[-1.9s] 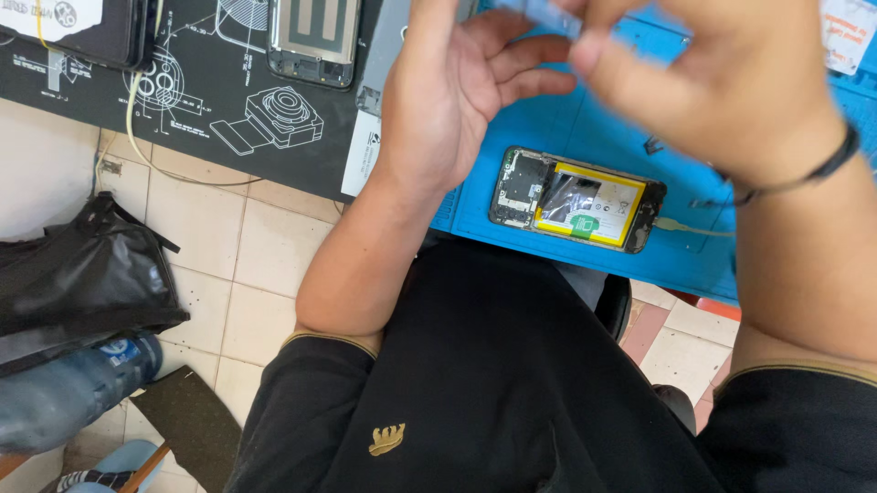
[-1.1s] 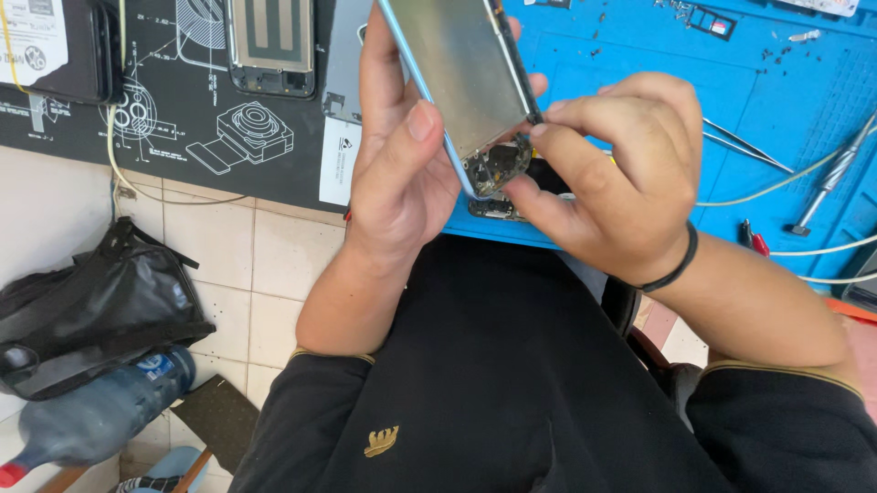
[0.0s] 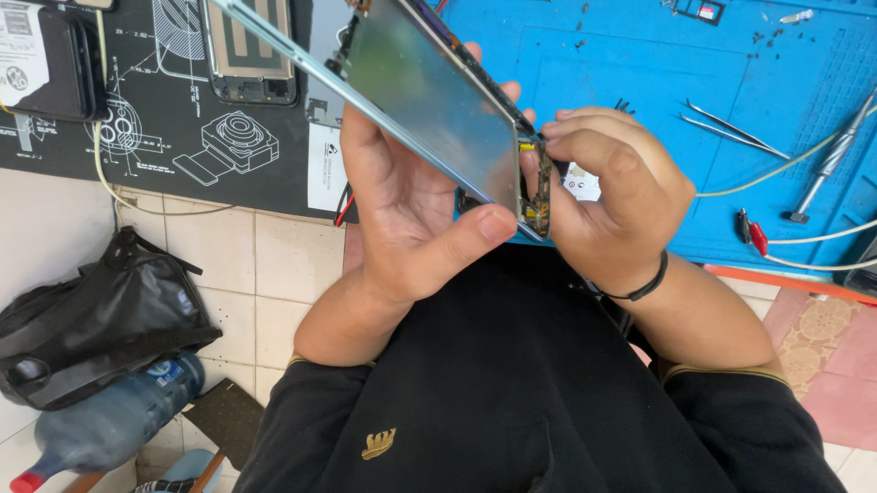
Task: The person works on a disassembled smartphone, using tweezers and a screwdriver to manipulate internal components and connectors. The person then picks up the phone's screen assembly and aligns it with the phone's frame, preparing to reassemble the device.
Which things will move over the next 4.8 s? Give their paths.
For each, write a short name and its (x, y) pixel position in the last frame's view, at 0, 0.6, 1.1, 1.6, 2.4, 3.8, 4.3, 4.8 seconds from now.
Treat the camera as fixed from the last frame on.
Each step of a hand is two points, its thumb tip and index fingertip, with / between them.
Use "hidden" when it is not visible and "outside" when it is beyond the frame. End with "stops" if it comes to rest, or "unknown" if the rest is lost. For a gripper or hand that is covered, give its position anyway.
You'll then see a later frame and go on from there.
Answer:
light blue phone frame with metal plate: (418, 96) (420, 103) (406, 112) (314, 179) (282, 167) (299, 148) (325, 176) (362, 185)
off-white charging cable: (761, 178) (761, 178) (761, 178) (664, 192) (803, 151) (784, 156) (788, 173) (788, 173)
left hand: (505, 219)/(391, 92) (512, 244)/(403, 110) (495, 247)/(387, 100) (383, 311)/(396, 131) (316, 274)/(329, 138) (333, 248)/(327, 126) (386, 283)/(337, 148) (436, 286)/(372, 152)
right hand: (524, 146)/(559, 143) (522, 150)/(564, 140) (522, 160)/(554, 127) (649, 196)/(664, 177) (615, 213)/(613, 200) (585, 203)/(594, 194) (569, 224)/(580, 140) (575, 194)/(577, 140)

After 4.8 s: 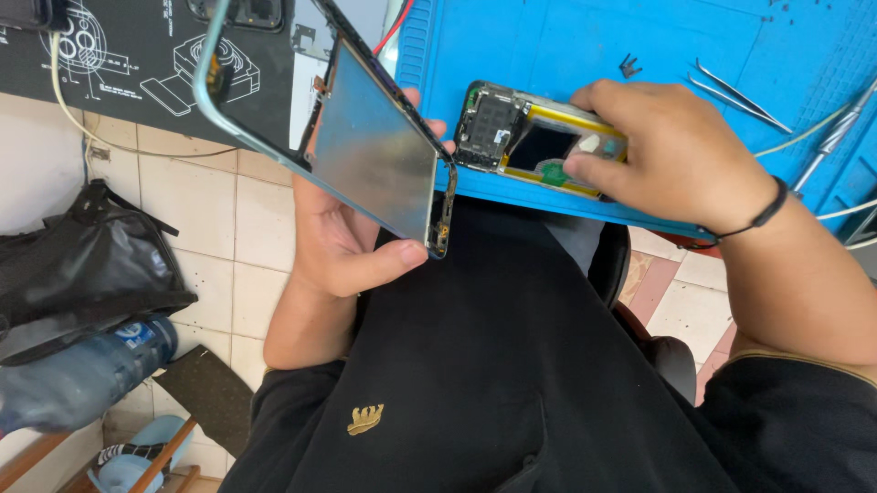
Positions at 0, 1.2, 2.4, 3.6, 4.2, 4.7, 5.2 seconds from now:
light blue phone frame with metal plate: (349, 130) (493, 89) (562, 61) (597, 93) (573, 115) (585, 158) (581, 214)
phone body with yellow-edged battery: (545, 142) (601, 49) (628, 48) (637, 83) (602, 106) (628, 146) (631, 208)
left hand: (421, 246)/(362, 95) (510, 223)/(479, 56) (558, 205)/(561, 83) (583, 154)/(570, 74) (508, 104)/(525, 116) (509, 140)/(523, 151) (541, 178)/(542, 194)
right hand: (570, 168)/(576, 111) (621, 130)/(622, 76) (567, 175)/(581, 96) (617, 146)/(637, 124) (711, 100)/(658, 103) (725, 98)/(676, 145) (649, 130)/(683, 160)

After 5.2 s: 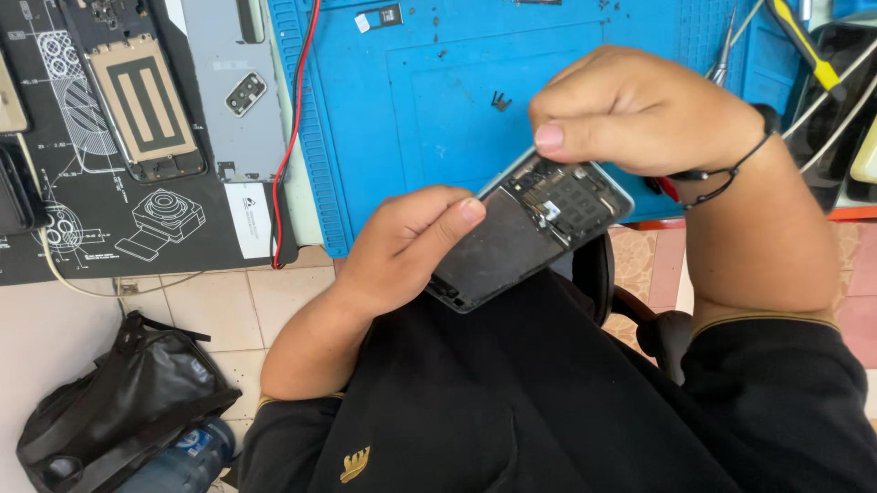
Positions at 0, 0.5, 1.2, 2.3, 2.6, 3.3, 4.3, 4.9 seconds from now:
light blue phone frame with metal plate: (521, 230) (515, 177) (463, 95) (473, 65) (433, 92) (500, 250) (490, 285) (489, 285)
phone body with yellow-edged battery: (523, 229) (518, 174) (466, 92) (473, 65) (433, 92) (500, 250) (490, 285) (489, 285)
left hand: (473, 210)/(486, 220) (448, 172)/(472, 176) (376, 101)/(419, 138) (410, 98)/(442, 109) (458, 157)/(446, 119) (464, 260)/(473, 191) (475, 230)/(489, 214) (464, 218)/(463, 234)
right hand: (547, 142)/(594, 154) (630, 159)/(548, 160) (520, 207)/(540, 220) (537, 196)/(526, 134) (558, 186)/(549, 160) (566, 179)/(558, 178) (539, 242)/(535, 214) (527, 265)/(546, 220)

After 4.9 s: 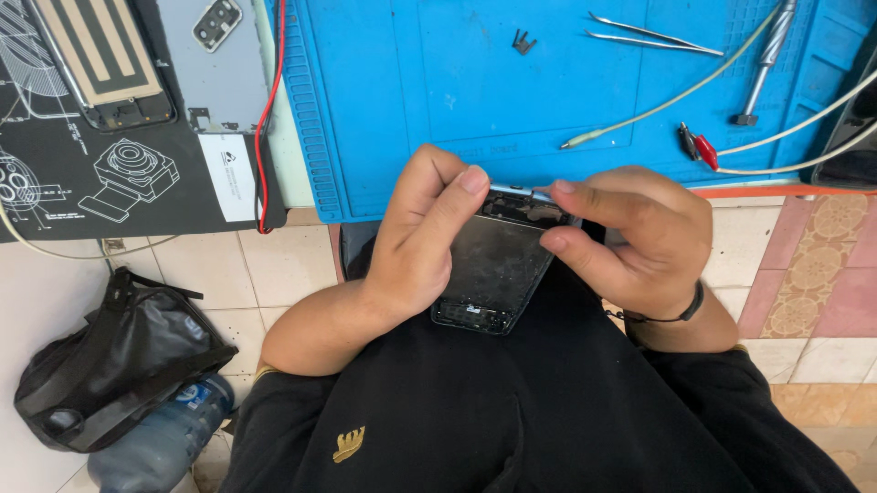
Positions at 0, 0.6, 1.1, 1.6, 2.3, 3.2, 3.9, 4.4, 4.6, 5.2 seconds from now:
light blue phone frame with metal plate: (496, 256) (502, 258) (504, 256) (513, 259) (517, 257) (526, 293) (510, 257) (506, 262) stops
phone body with yellow-edged battery: (496, 256) (502, 258) (504, 256) (513, 259) (517, 257) (525, 286) (510, 257) (506, 262) stops
left hand: (472, 182)/(469, 200) (486, 178)/(484, 196) (476, 183)/(487, 204) (493, 191)/(497, 210) (499, 182)/(504, 200) (523, 298)/(521, 267) (500, 192)/(515, 165) (517, 212)/(525, 182) (519, 209)/(525, 191) (518, 199)/(499, 215)
right hand: (538, 235)/(563, 187) (536, 239)/(536, 179) (538, 232)/(550, 179) (550, 189)/(561, 182) (551, 183)/(551, 183) (578, 289)/(584, 263) (579, 192)/(591, 184) (567, 196)/(579, 177) (562, 193)/(577, 185) (562, 206)/(568, 173)

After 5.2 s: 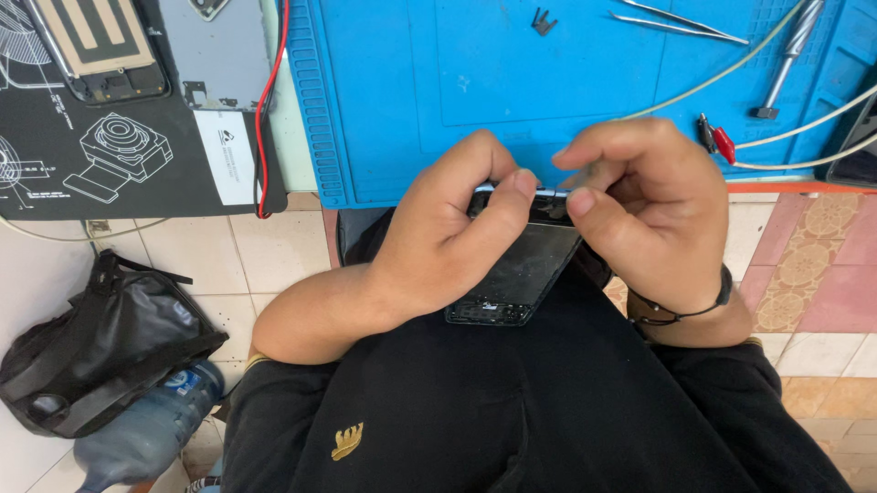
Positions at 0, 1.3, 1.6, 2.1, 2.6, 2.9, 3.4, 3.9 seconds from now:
light blue phone frame with metal plate: (518, 257) (545, 215) (551, 213) (543, 213) (529, 228) (526, 210) (545, 132) (549, 82)
phone body with yellow-edged battery: (518, 257) (558, 196) (561, 191) (553, 195) (535, 200) (535, 192) (545, 125) (549, 82)
left hand: (528, 189)/(508, 205) (539, 246)/(545, 191) (551, 241)/(548, 188) (530, 221)/(538, 182) (533, 237)/(523, 201) (534, 219)/(518, 186) (519, 142)/(525, 117) (530, 67)/(527, 66)
right hand: (572, 197)/(580, 163) (572, 205)/(587, 201) (572, 206)/(576, 213) (585, 204)/(620, 180) (564, 227)/(580, 201) (568, 211)/(586, 186) (589, 133)/(604, 97) (593, 64)/(584, 61)

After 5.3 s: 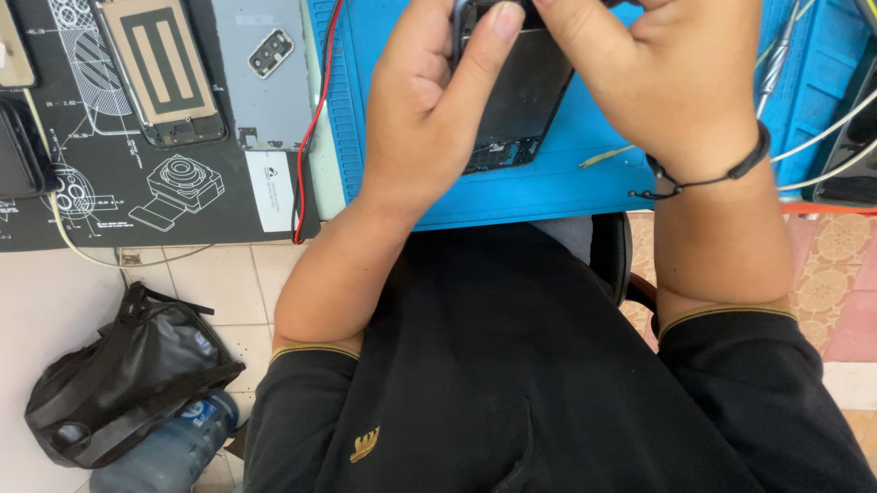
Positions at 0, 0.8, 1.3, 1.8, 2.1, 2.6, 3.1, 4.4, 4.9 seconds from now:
light blue phone frame with metal plate: (521, 82) (511, 87) (509, 92) (524, 96) (542, 117) (536, 133) (526, 134) (497, 128) (497, 132)
phone body with yellow-edged battery: (521, 82) (511, 87) (509, 92) (524, 96) (542, 117) (536, 133) (526, 134) (497, 128) (497, 132)
left hand: (512, 31)/outside (505, 34)/outside (503, 38)/outside (504, 60)/(497, 31) (525, 113)/(515, 83) (524, 129)/(511, 103) (513, 119)/(497, 94) (551, 98)/(551, 74) (547, 111)/(548, 84)
right hand: (572, 9)/outside outside (542, 12)/outside (580, 19)/(579, 3) (585, 72)/(598, 58) (589, 128)/(613, 57) (587, 111)/(628, 88) (552, 111)/(578, 100) (551, 118)/(575, 100)

